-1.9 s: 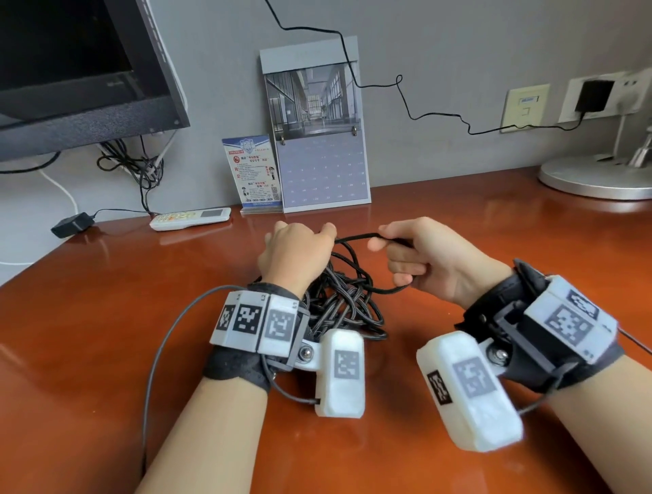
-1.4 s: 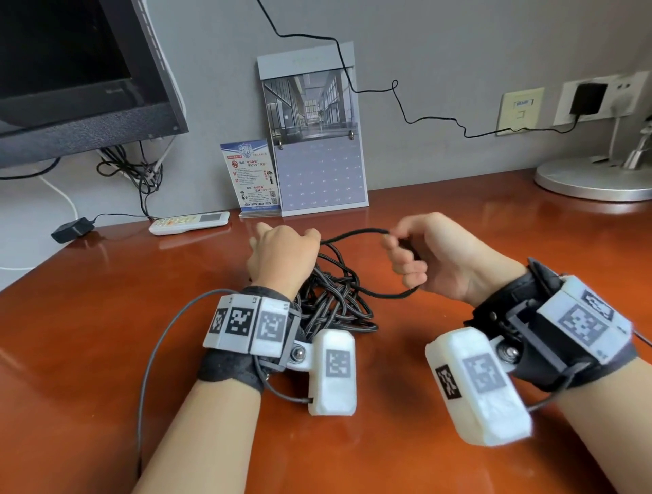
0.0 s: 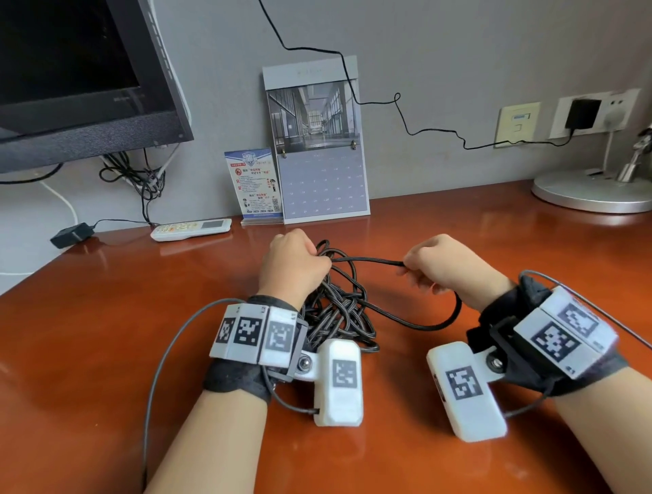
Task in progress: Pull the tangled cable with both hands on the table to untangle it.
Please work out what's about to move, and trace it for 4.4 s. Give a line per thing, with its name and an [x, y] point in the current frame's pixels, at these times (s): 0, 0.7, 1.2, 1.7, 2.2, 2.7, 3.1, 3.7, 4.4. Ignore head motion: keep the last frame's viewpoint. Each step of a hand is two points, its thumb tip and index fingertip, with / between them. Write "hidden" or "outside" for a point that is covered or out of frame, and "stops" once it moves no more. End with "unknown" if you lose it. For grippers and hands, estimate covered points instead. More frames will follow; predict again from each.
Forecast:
left hand: [322, 255]/[320, 253] [302, 254]/[316, 245] [306, 252]/[317, 253] [289, 252]/[294, 256] [287, 254]/[291, 257] [331, 253]/[325, 264] [320, 269]/[343, 247] [315, 268]/[343, 246] [330, 266]/[350, 248]
right hand: [409, 261]/[398, 277] [460, 225]/[466, 214] [385, 339]/[379, 325] [393, 341]/[406, 345] [386, 340]/[401, 342] [347, 270]/[348, 272] [373, 243]/[365, 244] [436, 261]/[424, 276] [373, 280]/[352, 288]

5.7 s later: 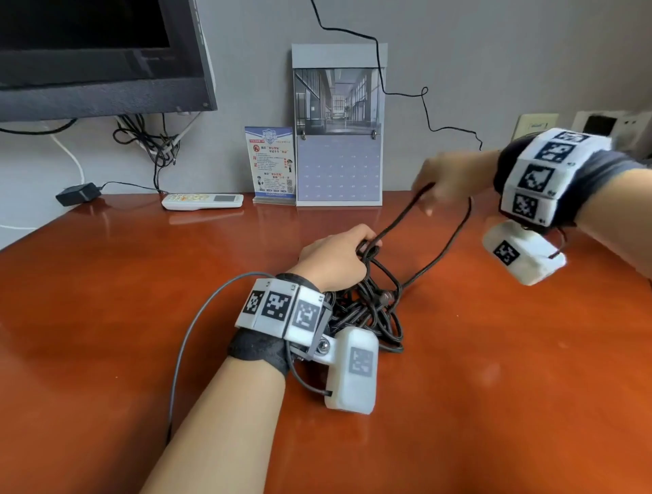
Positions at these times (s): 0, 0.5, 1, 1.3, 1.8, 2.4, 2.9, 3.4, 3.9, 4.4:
tangled black cable: [369, 301] [369, 299] [364, 300] [365, 299] [365, 303] [363, 300] [348, 284] stops
left hand: [351, 263]/[385, 242] [348, 260]/[385, 242] [344, 262]/[385, 243] [343, 261]/[384, 242] [349, 261]/[380, 260] [338, 257]/[363, 255] [320, 239]/[340, 225] [320, 221]/[342, 229] [306, 223]/[323, 219] [325, 217]/[333, 215]
right hand: [426, 206]/[435, 211] [453, 229]/[446, 261] [425, 294]/[435, 288] [433, 273]/[437, 273] [396, 293]/[395, 291] [483, 218]/[483, 216] [397, 214]/[382, 218] [361, 192]/[324, 185] [381, 256]/[370, 267] [364, 277]/[382, 283]

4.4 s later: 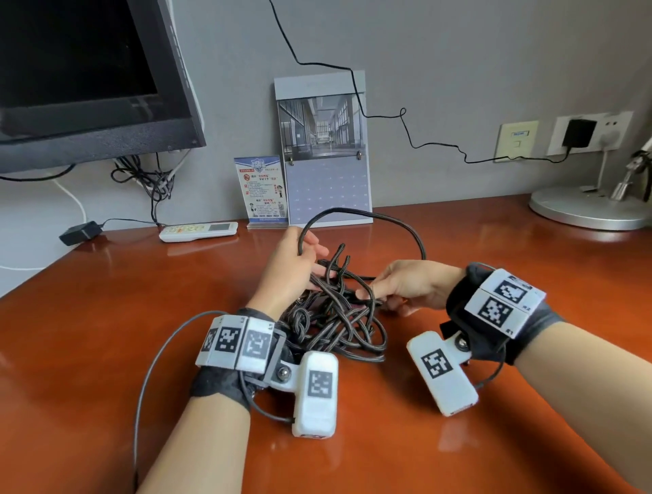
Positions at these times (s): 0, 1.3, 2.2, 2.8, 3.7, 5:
tangled black cable: [336, 311] [359, 264] [356, 263] [338, 265] [317, 271] [312, 270]
left hand: [310, 243]/[317, 240] [379, 290]/[358, 292] [360, 287]/[348, 286] [338, 292]/[321, 287] [312, 306]/[303, 289] [300, 302]/[296, 264]
right hand: [352, 299]/[370, 304] [374, 263]/[397, 267] [416, 240]/[401, 242] [435, 224]/[420, 235] [464, 246]/[439, 244] [345, 277]/[344, 249]

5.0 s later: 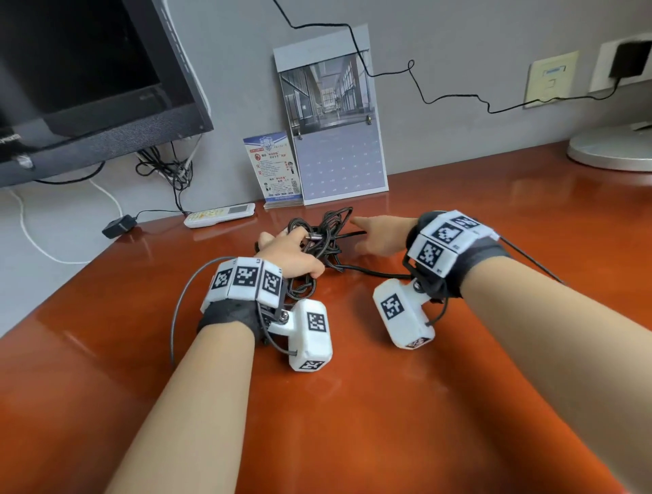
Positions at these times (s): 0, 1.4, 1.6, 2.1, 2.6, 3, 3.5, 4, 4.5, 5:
tangled black cable: [323, 242] [309, 248] [315, 242] [319, 249] [309, 244] [320, 248] [315, 248] [307, 246] [321, 243] [326, 244]
left hand: [312, 274]/[308, 238] [281, 252]/[301, 224] [300, 241]/[308, 230] [314, 254]/[317, 244] [299, 238]/[298, 233] [326, 230]/[318, 252] [309, 207]/[308, 234] [257, 200]/[253, 216] [312, 211]/[315, 204] [317, 228]/[313, 237]
right hand: [356, 246]/[355, 219] [339, 267]/[338, 264] [344, 235]/[343, 243] [325, 235]/[348, 257] [327, 220]/[349, 235] [329, 223]/[348, 239] [335, 224]/[351, 240] [339, 219]/[361, 236] [338, 226]/[351, 239] [338, 226]/[355, 243]

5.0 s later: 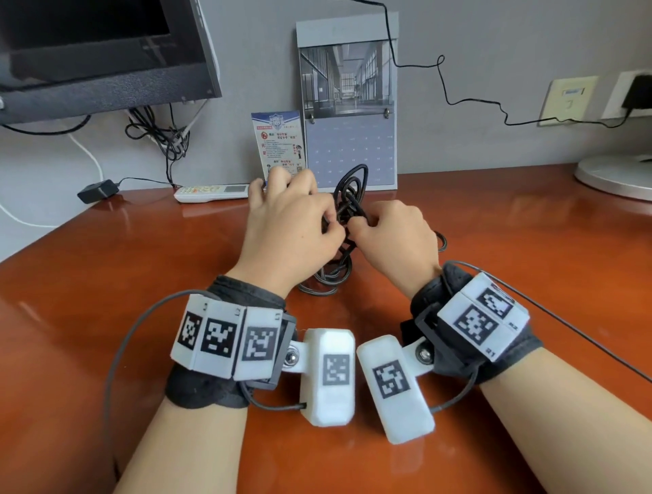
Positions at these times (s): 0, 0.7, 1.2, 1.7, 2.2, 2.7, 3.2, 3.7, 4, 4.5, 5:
tangled black cable: [343, 232] [366, 226] [400, 220] [415, 218] [412, 215] [408, 214] [404, 218] [391, 218] [398, 221] [405, 225] [406, 214]
left hand: [337, 214]/[330, 223] [255, 185]/[260, 186] [390, 200]/[416, 202] [327, 133]/[347, 146] [234, 139]/[261, 139] [397, 162]/[413, 152] [401, 184]/[413, 187] [375, 166]/[398, 171] [375, 168]/[398, 175] [272, 109]/[290, 108] [385, 183]/[389, 201]
right hand: [358, 215]/[376, 235] [412, 198]/[426, 217] [428, 188]/[436, 210] [458, 189]/[458, 212] [460, 191]/[466, 212] [449, 186]/[457, 206] [452, 183]/[446, 206] [415, 179]/[418, 197] [437, 187]/[424, 198] [448, 196]/[438, 204] [447, 176]/[449, 164]

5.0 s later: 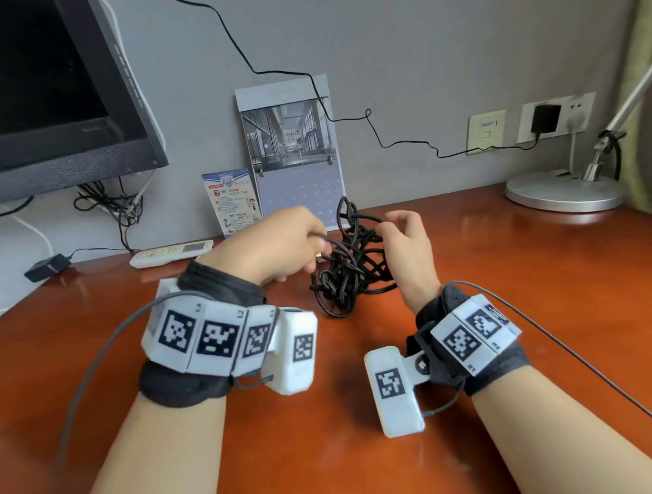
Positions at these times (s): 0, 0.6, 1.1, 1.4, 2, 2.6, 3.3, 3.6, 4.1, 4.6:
tangled black cable: [350, 262] [303, 266] [327, 256] [333, 263] [309, 276] [316, 283] [319, 292] [320, 291] [317, 292] [322, 297]
left hand: [325, 238]/[330, 255] [276, 203]/[298, 196] [310, 226]/[308, 224] [340, 244]/[325, 240] [315, 237]/[305, 248] [319, 248]/[312, 257] [326, 259]/[312, 271] [324, 258]/[314, 270] [321, 255]/[314, 271] [329, 264]/[320, 274]
right hand: [383, 221]/[384, 210] [324, 268]/[336, 271] [346, 248]/[355, 250] [356, 256]/[354, 252] [326, 248]/[338, 270] [346, 241]/[344, 257] [363, 244]/[345, 263] [378, 226]/[379, 244] [384, 233]/[375, 231] [369, 266]/[344, 267]

